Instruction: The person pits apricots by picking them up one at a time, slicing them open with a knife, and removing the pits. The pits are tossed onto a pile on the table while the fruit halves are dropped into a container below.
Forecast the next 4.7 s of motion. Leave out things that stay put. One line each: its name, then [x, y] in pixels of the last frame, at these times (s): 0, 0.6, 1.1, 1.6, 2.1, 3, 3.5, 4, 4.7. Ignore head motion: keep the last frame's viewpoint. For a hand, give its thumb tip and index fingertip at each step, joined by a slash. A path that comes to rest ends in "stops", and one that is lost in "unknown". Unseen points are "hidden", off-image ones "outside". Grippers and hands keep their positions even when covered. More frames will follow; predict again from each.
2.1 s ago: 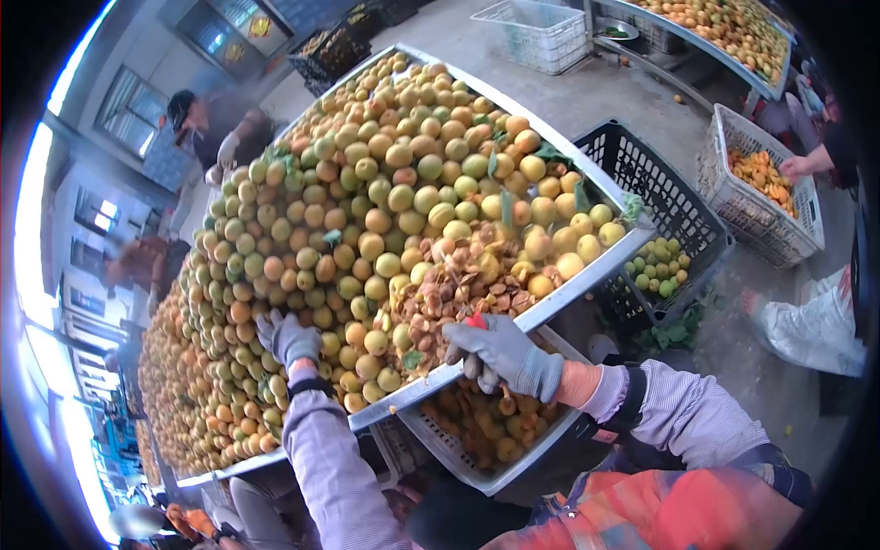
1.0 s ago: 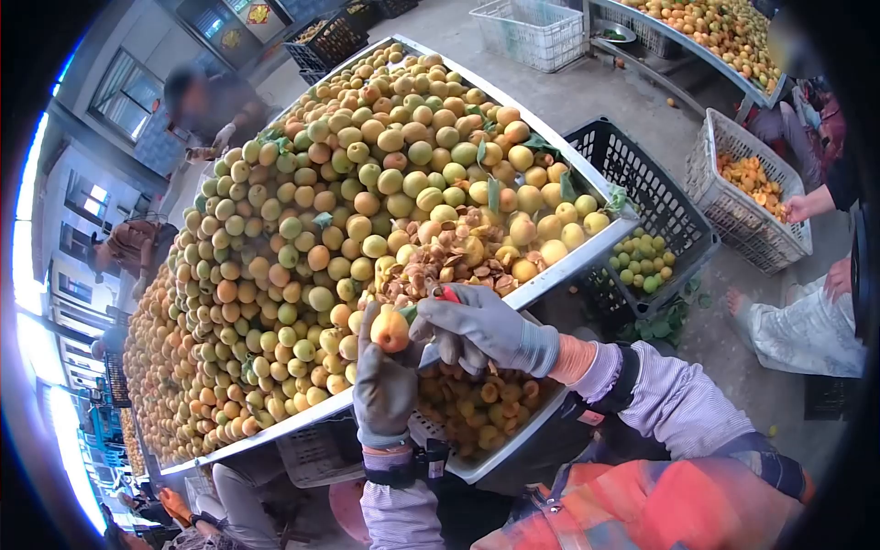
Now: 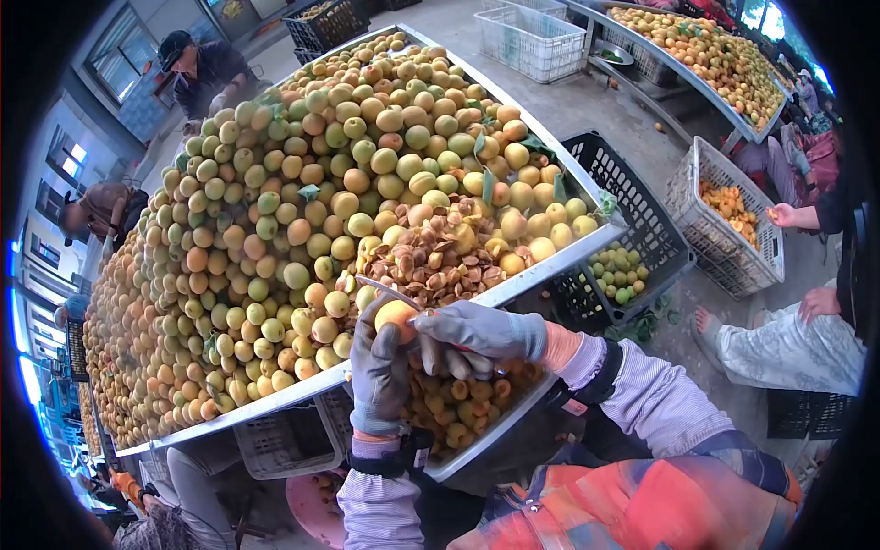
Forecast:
red-handled curved knife: [421, 312] [425, 308] [418, 303] [412, 289] [428, 277] [435, 279] [419, 322] [419, 325] [415, 337]
orange apricot: [396, 322] [398, 319] [392, 319] [374, 311] [406, 298] [409, 299] [367, 315] [372, 316] [383, 317]
left hand: [386, 327]/[391, 295] [392, 321]/[396, 298] [398, 318]/[389, 297] [349, 320]/[368, 292] [401, 324]/[381, 282] [417, 321]/[392, 279] [350, 332]/[363, 296] [344, 327]/[369, 298] [362, 325]/[384, 296]
right hand: [423, 319]/[442, 368] [421, 319]/[424, 342] [414, 315]/[428, 357] [431, 277]/[407, 336] [401, 315]/[406, 287] [415, 297]/[420, 318] [420, 328]/[431, 366] [418, 337]/[432, 368] [409, 348]/[416, 371]

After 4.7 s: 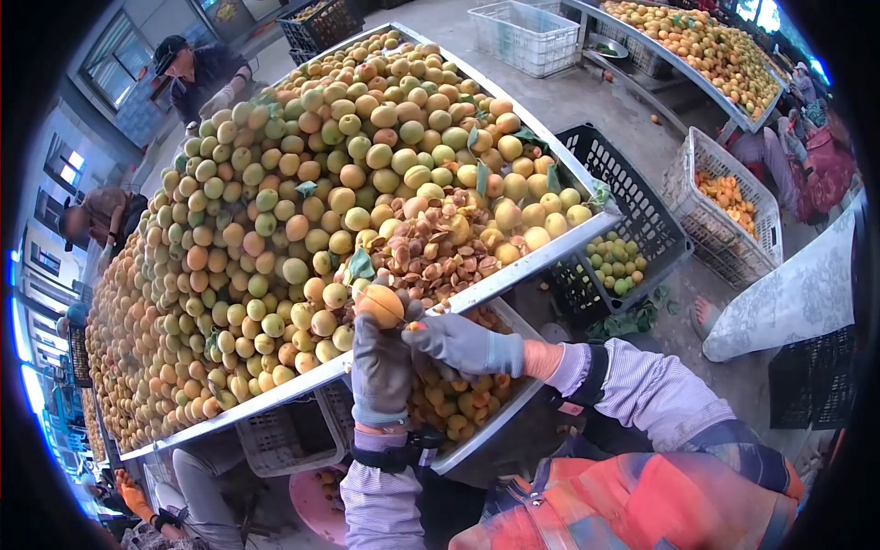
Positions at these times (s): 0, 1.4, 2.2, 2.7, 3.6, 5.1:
red-handled curved knife: [411, 326] [407, 326] [406, 330] [428, 273] [436, 255] [459, 267]
orange apricot: [380, 307] [378, 306] [373, 305] [404, 313] [388, 325] [462, 359]
left hand: [359, 314]/[380, 286] [364, 311]/[391, 296] [359, 312]/[388, 291] [414, 329]/[380, 290] [359, 324]/[393, 310] [475, 360]/[484, 340]
right hand: [405, 335]/[413, 360] [406, 337]/[403, 348] [403, 344]/[405, 349] [415, 283]/[408, 284] [429, 267]/[419, 302] [422, 277]/[438, 321]

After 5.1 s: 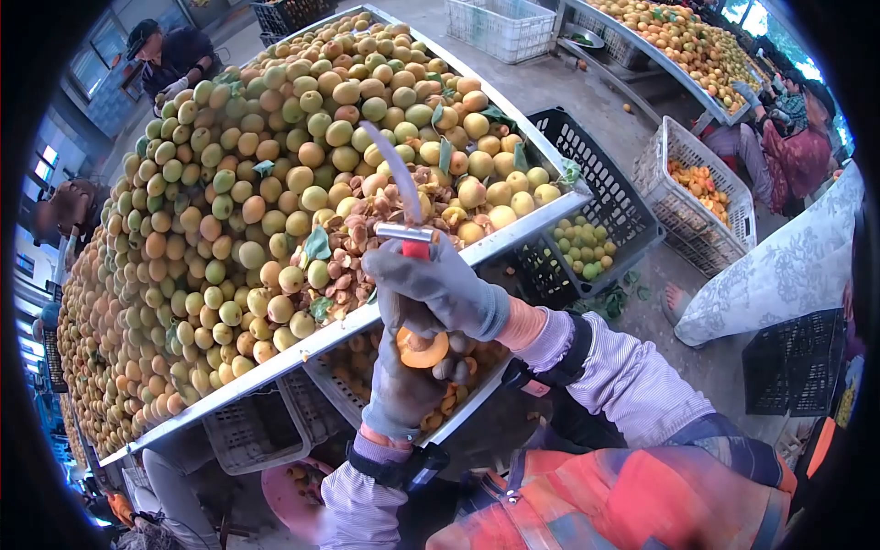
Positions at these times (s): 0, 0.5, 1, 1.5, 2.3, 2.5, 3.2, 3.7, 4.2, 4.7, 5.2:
red-handled curved knife: [415, 239] [433, 213] [359, 315] [388, 205] [372, 247] [366, 271] [375, 262] [367, 288] [370, 312] [365, 304] [368, 297]
orange apricot: [422, 344] [424, 343] [400, 347] [377, 350] hidden hidden hidden hidden hidden hidden hidden
yellow-green apricot: [259, 301] [259, 301] [259, 301] [259, 301] [258, 298] [240, 294] [345, 295] [345, 304] [352, 323] [346, 320] [329, 311]
left hand: [436, 344]/[446, 323] [436, 334]/[441, 319] [336, 313]/[360, 295] [369, 349]/[355, 317] [265, 305]/[249, 283] [247, 302]/[230, 278] [341, 312]/[331, 264] [324, 315]/[339, 270] [325, 317]/[346, 292] [315, 313]/[344, 292] [310, 315]/[321, 277]
right hand: [373, 251]/[392, 301] [410, 217]/[416, 255] [366, 340]/[361, 312] [362, 234]/[373, 225] [360, 258]/[371, 271] [354, 283]/[359, 302] [389, 262]/[393, 320] [368, 294]/[380, 326] [367, 325]/[380, 341] [382, 294]/[385, 351] [375, 293]/[400, 345]

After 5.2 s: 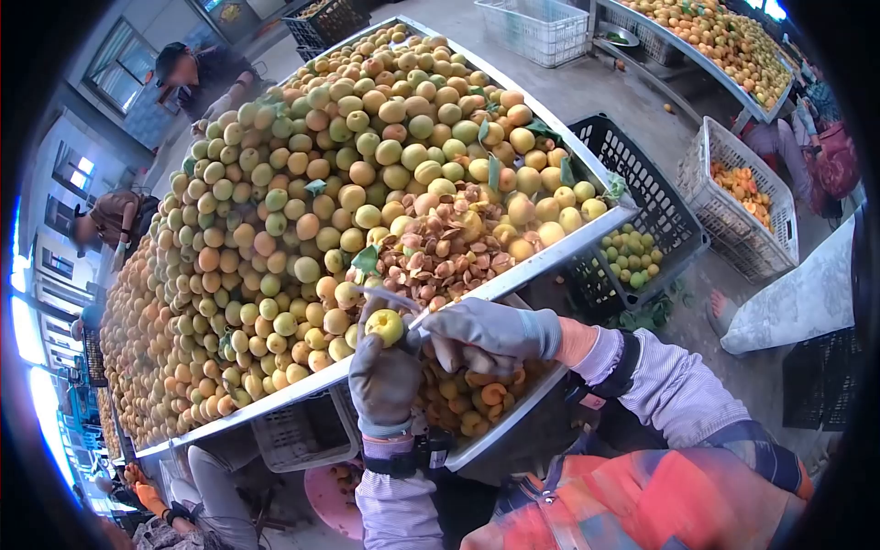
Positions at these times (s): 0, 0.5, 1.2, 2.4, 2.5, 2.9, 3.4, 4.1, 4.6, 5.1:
red-handled curved knife: [424, 318] [428, 330] [425, 335] [423, 336] [424, 336] [424, 343] [423, 345] hidden hidden [434, 325]
yellow-green apricot: [385, 327] [379, 329] [380, 326] [398, 323] [397, 323] [400, 327] [443, 320] [433, 316] hidden hidden
left hand: [367, 332]/[377, 295] [348, 340]/[376, 303] [349, 329]/[385, 292] [381, 325]/[409, 301] [383, 325]/[401, 298] [380, 326]/[411, 302] [418, 322]/[446, 315] [403, 326]/[438, 321] [405, 329]/[426, 321] [376, 327]/[394, 319]
right hand: [430, 315]/[452, 362] [438, 347]/[427, 354] [422, 351]/[432, 367] [422, 350]/[429, 368] [425, 350]/[423, 366] [421, 353]/[429, 373] [415, 354]/[405, 366] [412, 359]/[411, 370] [414, 356]/[413, 374] [439, 344]/[428, 362]

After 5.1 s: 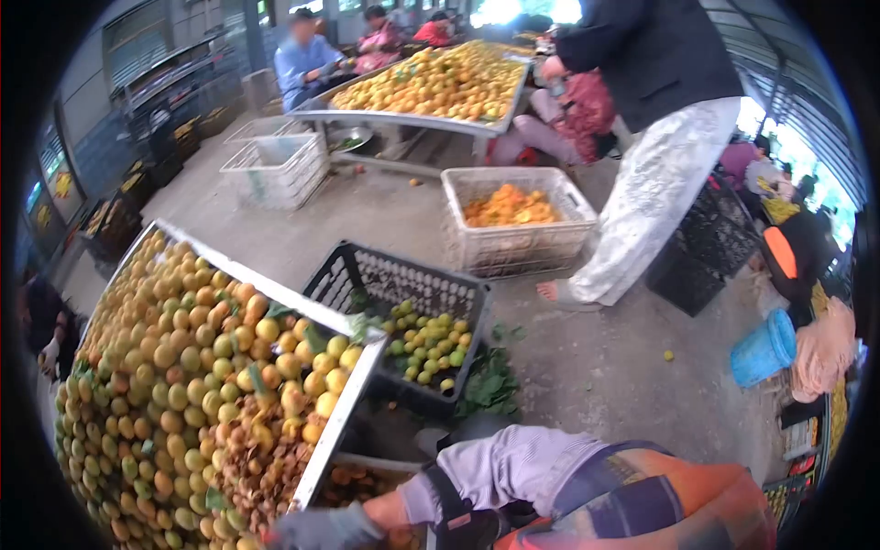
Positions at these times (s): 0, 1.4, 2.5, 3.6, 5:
red-handled curved knife: [271, 539] [266, 512] [249, 515] [243, 498] [257, 471]
yellow-green apricot: hidden [289, 542] outside [326, 547] [325, 541]
left hand: outside/[258, 538] [302, 549]/[271, 530] outside/[262, 546] [288, 543]/[326, 531] [287, 537]/[326, 534]
right hand: outside [257, 526]/[279, 537] [244, 531]/[266, 544] [230, 520]/[262, 539] [242, 483]/[273, 511]

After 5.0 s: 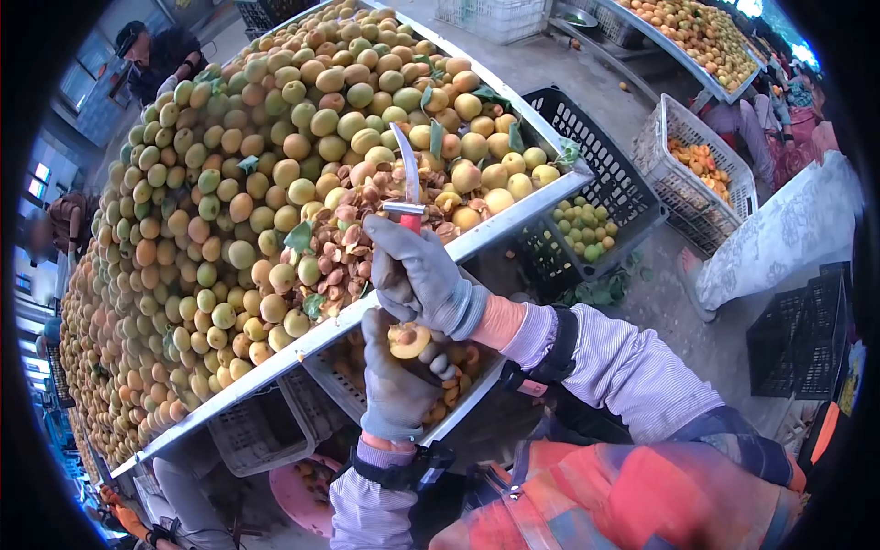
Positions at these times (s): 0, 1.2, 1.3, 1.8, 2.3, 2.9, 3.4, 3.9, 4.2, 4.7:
red-handled curved knife: [411, 213] [404, 225] [414, 220] [419, 219] [389, 263] [414, 213] [423, 214] [473, 140] [468, 139] [410, 167]
yellow-green apricot: [408, 340] [415, 346] [414, 343] [413, 341] [374, 334] [419, 337] [418, 337] [305, 262] [244, 254] hidden
left hand: [364, 316]/[418, 332] [384, 330]/[405, 325] [383, 330]/[402, 322] [387, 330]/[401, 313] [323, 305]/[390, 315] [392, 319]/[409, 307] [392, 327]/[404, 320] [281, 236]/[311, 244] [228, 244]/[239, 246] [268, 305]/[260, 290]
right hand: [377, 220]/[393, 272] [370, 227]/[378, 273] [382, 225]/[386, 267] [390, 221]/[392, 257] [366, 303]/[363, 302] [379, 218]/[376, 260] [390, 216]/[391, 250] [440, 129]/[418, 156] [431, 136]/[419, 163] [390, 178]/[380, 200]

